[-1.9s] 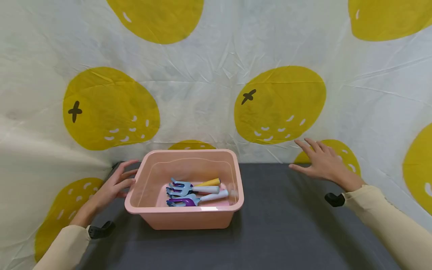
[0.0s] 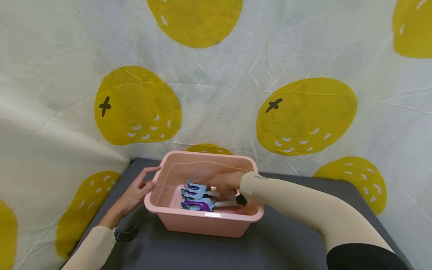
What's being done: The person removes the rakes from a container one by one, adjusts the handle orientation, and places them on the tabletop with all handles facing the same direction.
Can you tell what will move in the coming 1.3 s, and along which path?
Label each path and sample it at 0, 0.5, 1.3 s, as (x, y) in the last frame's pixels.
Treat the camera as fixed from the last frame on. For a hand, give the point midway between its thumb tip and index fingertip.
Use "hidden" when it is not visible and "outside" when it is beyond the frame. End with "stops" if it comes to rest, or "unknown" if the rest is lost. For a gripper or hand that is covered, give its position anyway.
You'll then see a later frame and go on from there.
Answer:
light blue rake with pale handle: (205, 193) (214, 180) (231, 156)

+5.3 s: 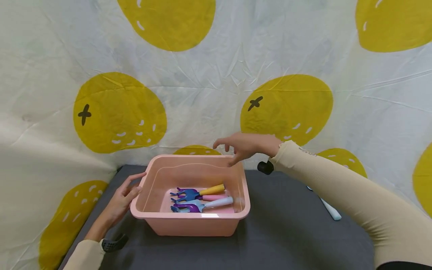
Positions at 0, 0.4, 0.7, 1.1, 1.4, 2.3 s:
right hand: (224, 159) (207, 179) (205, 193) (211, 204) (216, 209) unknown

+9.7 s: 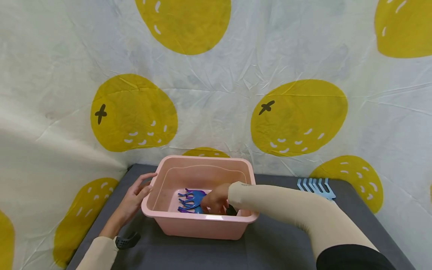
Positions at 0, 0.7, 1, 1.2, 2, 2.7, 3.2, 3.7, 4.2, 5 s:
blue rake with yellow handle: (202, 211) (203, 210) (202, 204) (202, 202) (196, 208) (196, 188) (189, 189) (186, 177) (201, 161) (258, 152)
right hand: (216, 219) (213, 216) (213, 210) (213, 207) (205, 211) (204, 192) (197, 191) (194, 180) (210, 166) (265, 158)

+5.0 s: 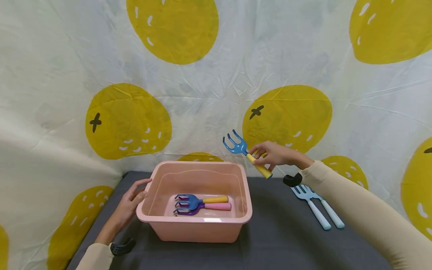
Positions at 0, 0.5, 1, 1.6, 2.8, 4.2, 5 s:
blue rake with yellow handle: (248, 155) (273, 173) (287, 195) (295, 207) (293, 210) stops
right hand: (255, 161) (279, 177) (294, 200) (302, 212) (294, 189) (213, 182) (213, 201)

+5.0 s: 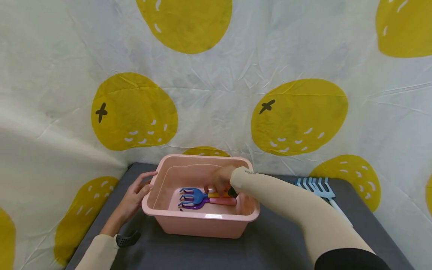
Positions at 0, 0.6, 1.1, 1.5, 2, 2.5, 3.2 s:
blue rake with yellow handle: (207, 196) (208, 198) (204, 195) (204, 196) (199, 192) (209, 175) hidden
right hand: (219, 195) (217, 200) (211, 195) (206, 192) (213, 198) (218, 182) unknown

